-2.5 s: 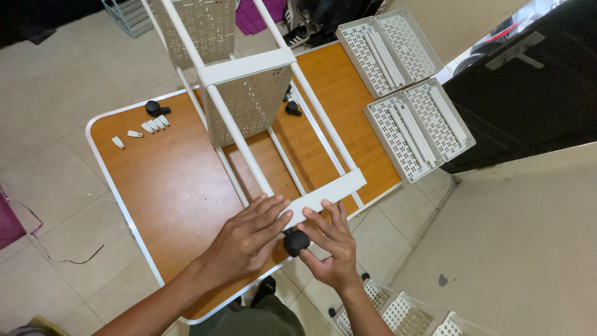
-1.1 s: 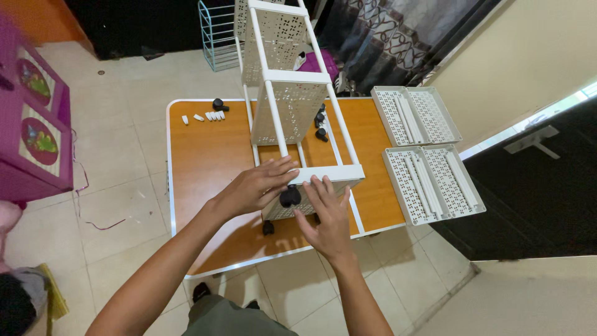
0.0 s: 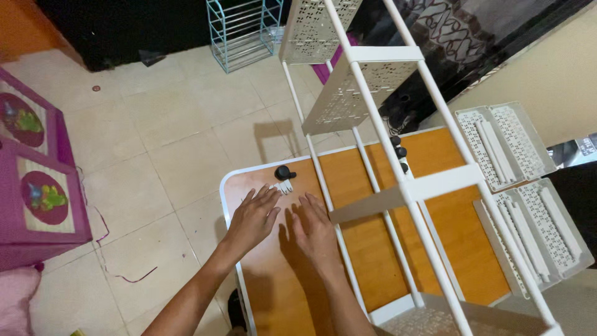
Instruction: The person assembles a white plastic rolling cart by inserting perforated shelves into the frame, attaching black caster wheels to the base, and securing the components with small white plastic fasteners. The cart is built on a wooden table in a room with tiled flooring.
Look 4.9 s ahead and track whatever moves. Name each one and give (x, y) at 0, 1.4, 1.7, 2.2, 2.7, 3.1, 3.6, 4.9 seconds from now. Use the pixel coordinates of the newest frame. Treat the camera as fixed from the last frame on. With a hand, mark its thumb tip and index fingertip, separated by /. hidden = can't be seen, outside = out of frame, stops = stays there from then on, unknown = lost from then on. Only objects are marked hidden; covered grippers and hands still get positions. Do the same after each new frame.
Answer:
white plastic tiered cart: (364, 93) (364, 93) (364, 93) (364, 93) (364, 93) (364, 93) (364, 93) (390, 185)
black caster wheel: (284, 173) (303, 257) outside outside outside outside outside outside
left hand: (277, 210)/(278, 192) (293, 268)/(293, 236) outside/(347, 324) outside outside outside outside outside/(541, 322)
right hand: (296, 215)/(302, 197) (300, 261)/(308, 239) outside/(378, 335) outside outside outside outside (517, 335)/(522, 294)

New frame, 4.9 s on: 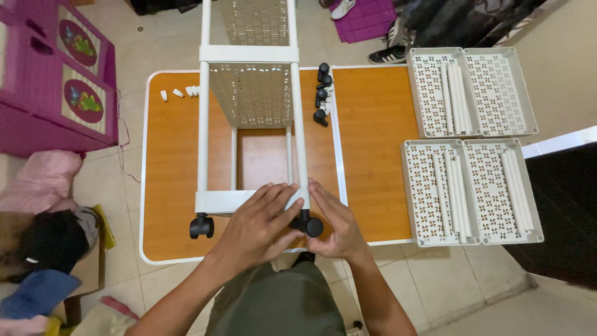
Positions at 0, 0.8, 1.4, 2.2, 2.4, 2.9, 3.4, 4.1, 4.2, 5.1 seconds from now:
white plastic tiered cart: (252, 89) (257, 90) (253, 90) (242, 89) (242, 89) (236, 80) (239, 80) (246, 82) (247, 82) (259, 74)
black caster wheel: (201, 226) (201, 226) (201, 226) (201, 226) (201, 226) (178, 221) (177, 223) (180, 225) (178, 227) (187, 238)
black caster wheel: (310, 225) (316, 229) (313, 225) (298, 227) stops
left hand: (298, 234)/(300, 200) (303, 238)/(306, 207) (302, 233)/(303, 203) (198, 234)/(182, 206) (192, 235)/(179, 199) (191, 231)/(181, 191) (195, 233)/(186, 194) (196, 237)/(190, 198) (195, 237)/(188, 197) (197, 186)/(197, 156)
right hand: (311, 229)/(312, 186) (309, 234)/(318, 192) (312, 229)/(313, 191) (261, 245)/(261, 197) (222, 241)/(222, 192) (204, 231)/(201, 185) (198, 232)/(198, 187) (199, 237)/(196, 190) (200, 239)/(196, 190) (255, 196)/(269, 152)

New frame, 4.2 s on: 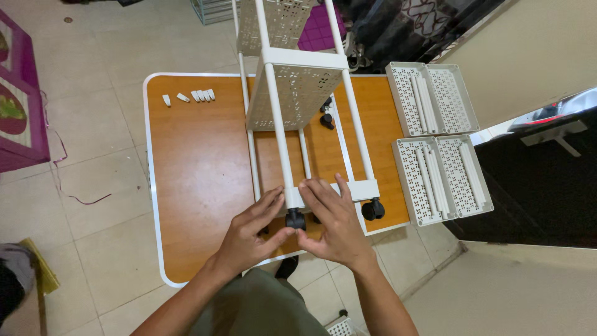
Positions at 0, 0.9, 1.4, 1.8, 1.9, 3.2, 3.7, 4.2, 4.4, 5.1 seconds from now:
white plastic tiered cart: (297, 89) (299, 82) (299, 82) (296, 78) (295, 80) (335, 90) (335, 95) (314, 90) (308, 97) (330, 107)
black caster wheel: (295, 219) (312, 227) (312, 227) hidden hidden (301, 281) (292, 258) hidden hidden hidden
black caster wheel: (373, 210) (373, 210) (373, 210) hidden hidden (356, 264) (341, 241) hidden hidden hidden
left hand: (290, 231)/(282, 195) (301, 181)/(300, 154) (324, 126)/(324, 95) (289, 106)/(304, 75) (292, 104)/(303, 77) (333, 141)/(352, 115) (336, 153)/(353, 135) (311, 167)/(325, 149) (305, 171)/(319, 152) (302, 187)/(315, 165)
right hand: (299, 231)/(301, 185) (348, 185)/(360, 147) (342, 127)/(347, 90) (323, 106)/(317, 75) (323, 110)/(314, 86) (368, 133)/(363, 117) (361, 142)/(357, 134) (341, 154)/(332, 144) (332, 157)/(325, 147) (338, 175)/(343, 154)

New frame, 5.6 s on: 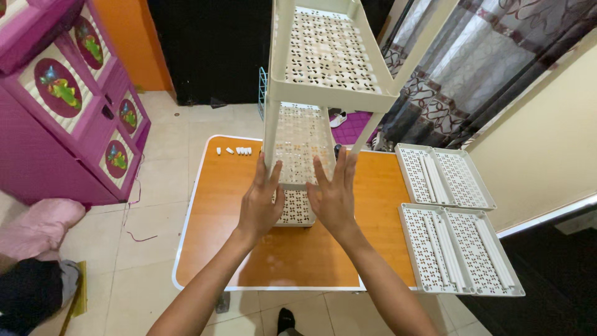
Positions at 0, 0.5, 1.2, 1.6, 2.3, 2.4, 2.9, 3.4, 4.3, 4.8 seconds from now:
white plastic tiered cart: (303, 140) (305, 138) (329, 133) (322, 138) (312, 143) (311, 146) (311, 151) (320, 145) stops
black caster wheel: hidden hidden hidden hidden (290, 225) (291, 228) (304, 229) hidden hidden hidden
small white plastic hook clip: (218, 150) (218, 150) (218, 150) (218, 150) (218, 150) (218, 150) (218, 150) (218, 150) (218, 150) (208, 141)
left hand: (280, 187)/(280, 161) (305, 194)/(307, 170) (334, 208)/(337, 175) (292, 170)/(302, 146) (274, 175)/(288, 154) (275, 180)/(289, 159) (282, 193)/(295, 169) (260, 203)/(271, 181) (205, 157)/(208, 148) (203, 141)/(207, 135)
right hand: (307, 183)/(315, 155) (322, 175)/(328, 153) (341, 181)/(368, 153) (303, 200)/(327, 175) (302, 198)/(315, 173) (305, 200)/(315, 173) (318, 200)/(324, 175) (272, 215)/(270, 189) (206, 157)/(213, 151) (209, 147)/(212, 144)

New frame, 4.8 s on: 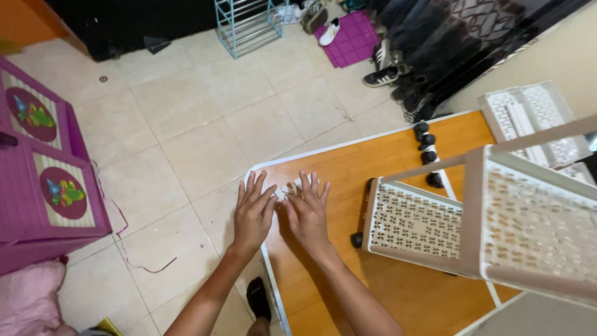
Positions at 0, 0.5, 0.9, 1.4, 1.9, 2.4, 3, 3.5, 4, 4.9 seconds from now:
small white plastic hook clip: (280, 194) (357, 249) (475, 305) outside outside outside outside outside hidden hidden
left hand: (275, 197)/(275, 186) (354, 258)/(356, 241) (473, 312)/(492, 299) outside outside outside outside outside outside outside
right hand: (286, 203)/(287, 196) (358, 261)/(355, 250) (463, 313)/(466, 300) outside outside outside outside outside outside outside

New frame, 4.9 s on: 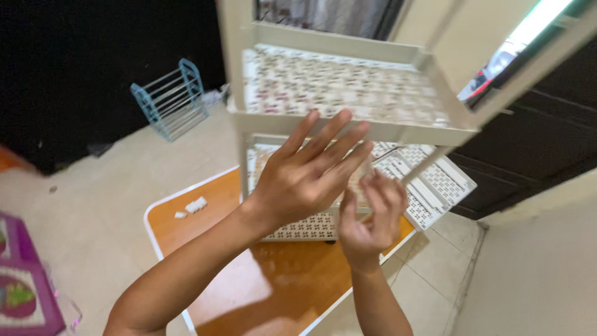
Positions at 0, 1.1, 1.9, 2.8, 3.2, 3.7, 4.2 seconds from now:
small white plastic hook clip: (180, 215) (180, 215) (169, 227) (268, 216) (357, 158) (375, 108) (366, 100)
left hand: (345, 166)/(363, 142) (175, 229)/(174, 218) (160, 228)/(160, 215) (255, 216)/(257, 194) (339, 159)/(350, 142) (365, 114)/(372, 93) (360, 110)/(366, 87)
right hand: (351, 191)/(364, 184) (186, 223)/(186, 214) (181, 230)/(180, 229) (275, 225)/(275, 217) (354, 170)/(359, 161) (368, 125)/(378, 116) (368, 117)/(376, 108)

